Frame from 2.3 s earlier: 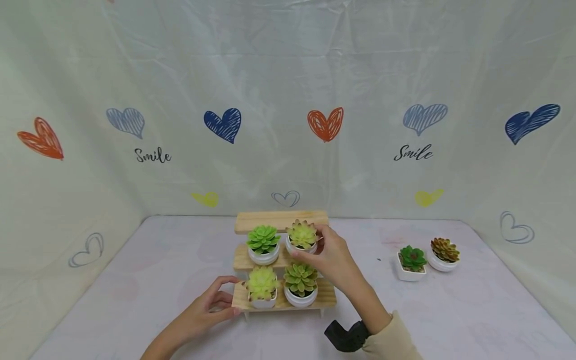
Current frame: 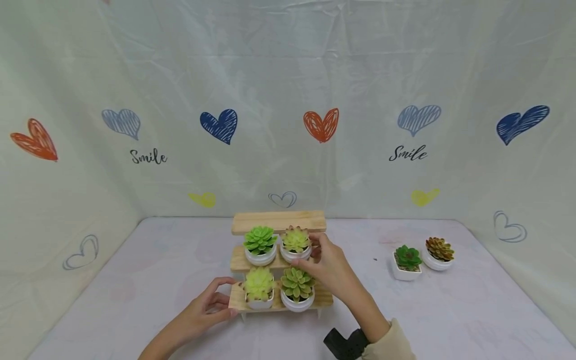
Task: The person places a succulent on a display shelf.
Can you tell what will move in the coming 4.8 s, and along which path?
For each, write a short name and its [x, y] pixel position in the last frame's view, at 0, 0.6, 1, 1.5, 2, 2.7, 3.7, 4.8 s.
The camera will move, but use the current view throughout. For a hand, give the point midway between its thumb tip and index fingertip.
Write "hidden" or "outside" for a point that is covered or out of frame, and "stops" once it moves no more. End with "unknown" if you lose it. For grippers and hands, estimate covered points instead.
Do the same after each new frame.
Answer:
dark green succulent in square white pot: [407, 263] [407, 263] [407, 263] [407, 263] [407, 263] [407, 263] [401, 259] [347, 214]
right hand: [298, 249] [317, 243] [357, 237] [405, 242] [415, 261] [415, 266] [409, 261] [355, 215]

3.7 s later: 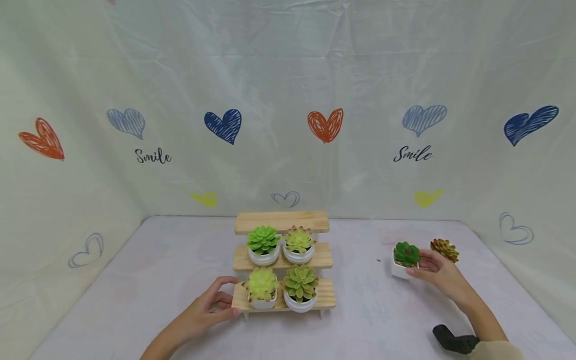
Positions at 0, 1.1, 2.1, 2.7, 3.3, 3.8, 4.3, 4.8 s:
dark green succulent in square white pot: [405, 261] [351, 215] [291, 203] [270, 205] [263, 208] stops
right hand: [412, 262] [358, 216] [295, 203] [274, 203] [265, 207] [266, 207] [274, 204] [310, 206]

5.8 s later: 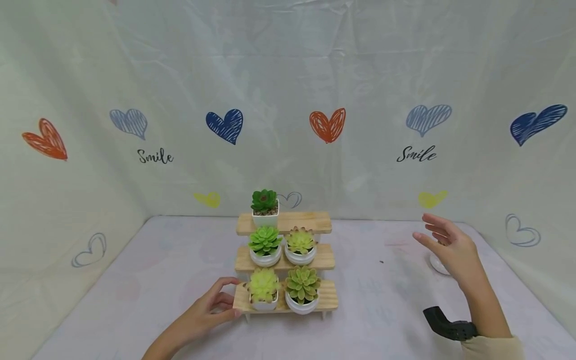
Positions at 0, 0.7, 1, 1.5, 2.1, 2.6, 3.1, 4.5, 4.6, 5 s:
reddish-brown succulent in round white pot: [444, 260] [444, 260] [444, 260] [444, 260] [447, 255] [446, 256] [447, 251] [348, 205] [339, 205] [320, 206]
right hand: [420, 225] [460, 238] [463, 247] [459, 257] [455, 260] [453, 261] [455, 257] [351, 211] [342, 211] [321, 212]

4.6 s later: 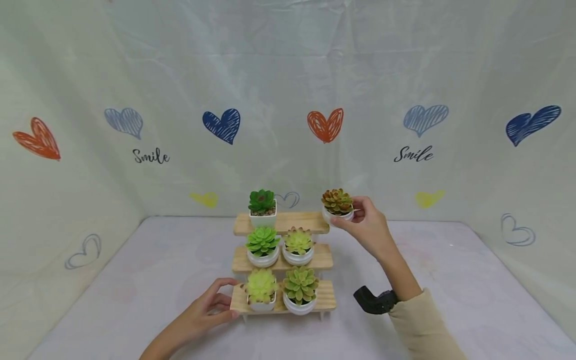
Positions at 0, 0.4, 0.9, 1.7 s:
reddish-brown succulent in round white pot: [337, 206] [318, 207] [309, 207] [299, 207]
right hand: [340, 211] [319, 213] [309, 214] [301, 214]

